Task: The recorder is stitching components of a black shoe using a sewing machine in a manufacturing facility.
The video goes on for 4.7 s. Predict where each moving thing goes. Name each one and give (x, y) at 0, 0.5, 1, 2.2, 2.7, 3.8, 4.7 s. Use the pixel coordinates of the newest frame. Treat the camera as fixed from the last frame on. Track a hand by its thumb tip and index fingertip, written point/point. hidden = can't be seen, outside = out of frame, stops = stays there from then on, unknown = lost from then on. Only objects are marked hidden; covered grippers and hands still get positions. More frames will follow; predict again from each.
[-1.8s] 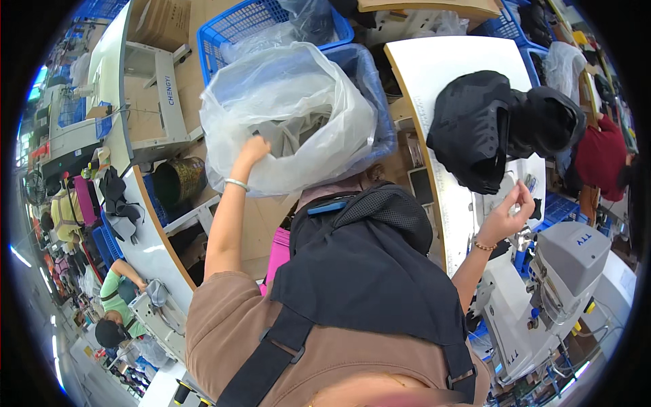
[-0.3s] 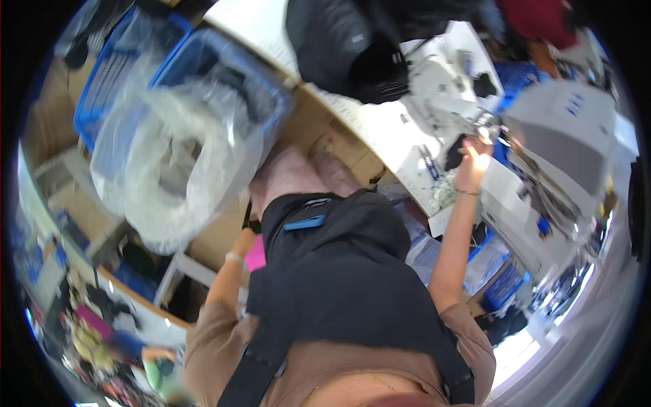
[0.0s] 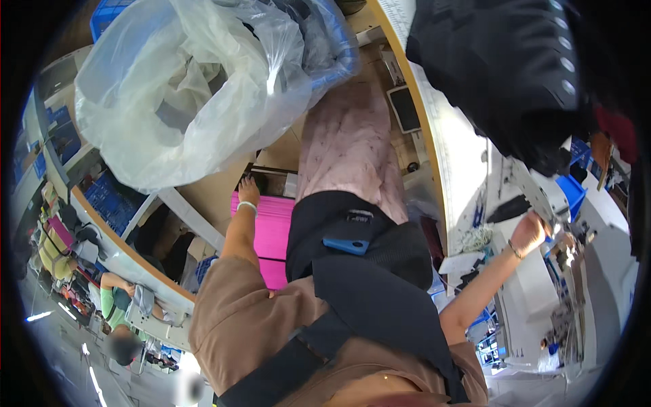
pink chair with black frame: (267, 234) (272, 207) (325, 116) hidden hidden hidden hidden
stack of black shoe uppers: (493, 76) (493, 76) (493, 76) (493, 76) (493, 76) (493, 76) outside
left hand: (253, 192)/(250, 180) (279, 198)/(277, 190) (388, 114)/(390, 104) (387, 154)/(380, 154) (387, 148)/(385, 146) (382, 146)/(386, 141) outside
right hand: (533, 217)/(540, 219) (519, 233)/(538, 228) (504, 216)/(519, 211) (521, 190)/(536, 184) (525, 189)/(541, 186) (528, 197)/(535, 197) (532, 78)/(511, 42)

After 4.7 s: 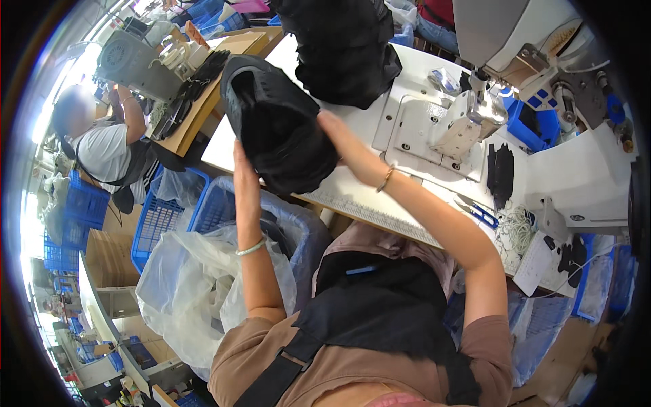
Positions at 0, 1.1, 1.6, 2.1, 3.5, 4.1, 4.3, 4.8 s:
stack of black shoe uppers: (280, 127) (254, 116) (254, 116) (254, 116) (259, 117) (273, 106) (282, 106) (293, 110)
taller stack of black shoe uppers: (344, 49) (344, 49) (341, 39) (352, 28) (365, 38) stops
left hand: (240, 149)/(238, 137) (172, 121)/(189, 128) (316, 5)/outside outside (242, 147)/(206, 157) (236, 137)/(199, 134) (244, 118)/(216, 127) (225, 105)/(210, 100)
right hand: (324, 114)/(320, 113) (352, 110)/(352, 116) (367, 78)/(378, 89) (371, 62)/(380, 66) (314, 139)/(312, 148) (299, 173)/(301, 165) (362, 184)/(355, 174) (402, 182)/(399, 179)

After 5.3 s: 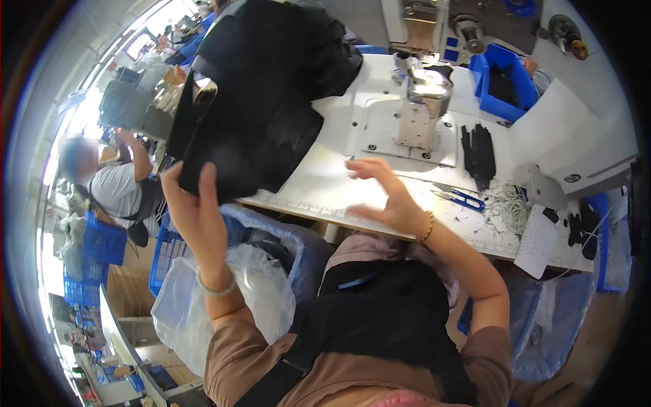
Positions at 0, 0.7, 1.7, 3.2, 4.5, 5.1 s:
black shoe upper: (229, 92) (380, 127) (399, 117) (392, 106) stops
black webbing strip: hidden hidden hidden (444, 188) (429, 166) (417, 165)
left hand: (206, 168)/(190, 163) (372, 105)/(376, 122) (398, 72)/(402, 80) (433, 176)/(446, 162) (426, 167)/(427, 162) (407, 163)/(405, 163)
right hand: (351, 210)/(351, 169) (390, 131)/(392, 126) (416, 121)/(417, 124) (450, 179)/(449, 173) (435, 169)/(443, 156) (423, 180)/(425, 156)

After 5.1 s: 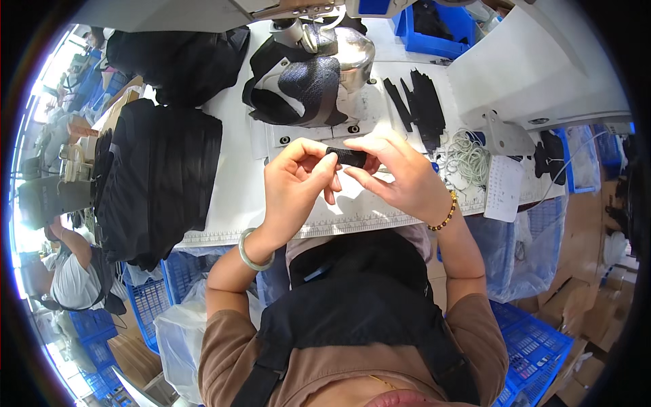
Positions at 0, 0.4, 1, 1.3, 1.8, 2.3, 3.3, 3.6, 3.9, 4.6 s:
black shoe upper: (293, 86) (293, 86) (293, 86) (307, 103) (306, 102) (305, 103) (305, 102) (311, 97) (312, 98) (315, 104)
black webbing strip: (346, 157) (351, 157) (317, 76) (311, 66) (314, 66) (314, 67) (313, 61) hidden hidden hidden
left hand: (332, 158)/(331, 158) (340, 160)/(339, 159) (294, 68)/(294, 76) (294, 65)/(294, 75) (298, 66)/(295, 76) (298, 62)/(295, 73) (297, 54)/(300, 63) (296, 48)/(296, 62) (296, 36)/(294, 59) (293, 54)/(301, 64)
right hand: (360, 173)/(354, 144) (359, 168)/(351, 146) (340, 89)/(361, 81) (337, 98)/(331, 72) (337, 101)/(329, 75) (336, 105)/(329, 75) (335, 102)/(329, 68) (336, 90)/(342, 62) (336, 87)/(360, 71) (353, 89)/(370, 80)

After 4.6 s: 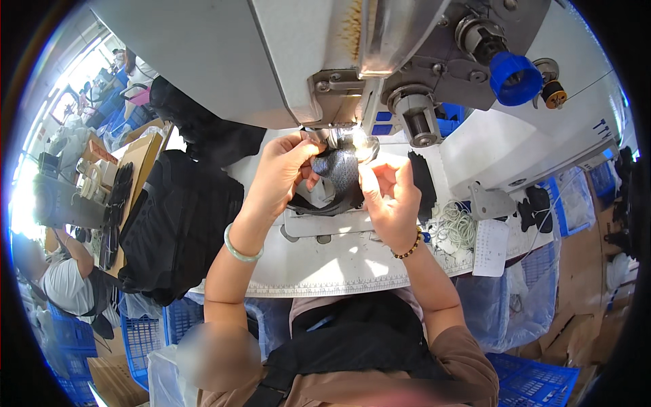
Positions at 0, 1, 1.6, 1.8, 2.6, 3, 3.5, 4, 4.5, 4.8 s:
black shoe upper: (329, 183) (263, 225) (264, 221) (269, 222) (277, 281) (85, 193) (147, 147) (170, 153) hidden hidden
left hand: (316, 142)/(322, 151) (287, 282)/(287, 273) (277, 242)/(281, 228) (284, 243)/(290, 234) (288, 342)/(279, 300) unknown
right hand: (361, 174)/(374, 168) (283, 213)/(282, 201) (303, 257)/(281, 264) (315, 259)/(290, 261) (288, 327)/(282, 310) (343, 229)/(339, 209) (328, 222)/(323, 217) (319, 228)/(314, 226) (313, 235)/(308, 231) (320, 245)/(314, 243)

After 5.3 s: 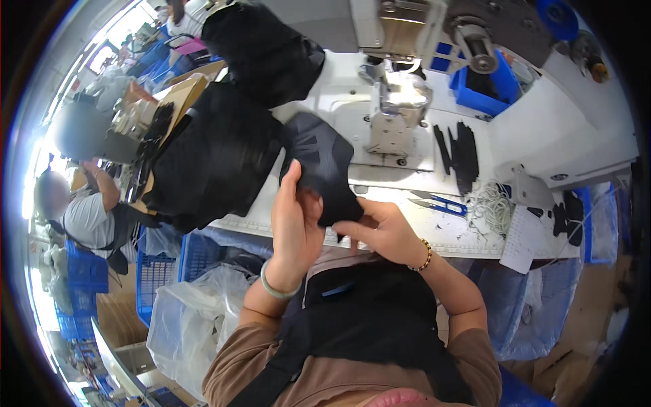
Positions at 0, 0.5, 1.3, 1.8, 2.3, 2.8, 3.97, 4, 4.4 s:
black shoe upper: (320, 168) (373, 115) (357, 114) stops
black webbing strip: hidden hidden (450, 139) (454, 138) (435, 140) (436, 176) (418, 193) stops
left hand: (290, 165)/(312, 165) (372, 85)/(370, 100) (369, 142)/(362, 134) (387, 193)/(389, 190) (395, 188)/(401, 177) (407, 182)/(417, 181) (408, 181)/(410, 187) stops
right hand: (335, 233)/(333, 214) (380, 122)/(381, 132) (444, 155)/(450, 150) (442, 155)/(448, 151) (445, 155)/(451, 152) (442, 195)/(439, 186) (430, 203)/(426, 197) (429, 205)/(424, 200) (419, 198)/(418, 190)

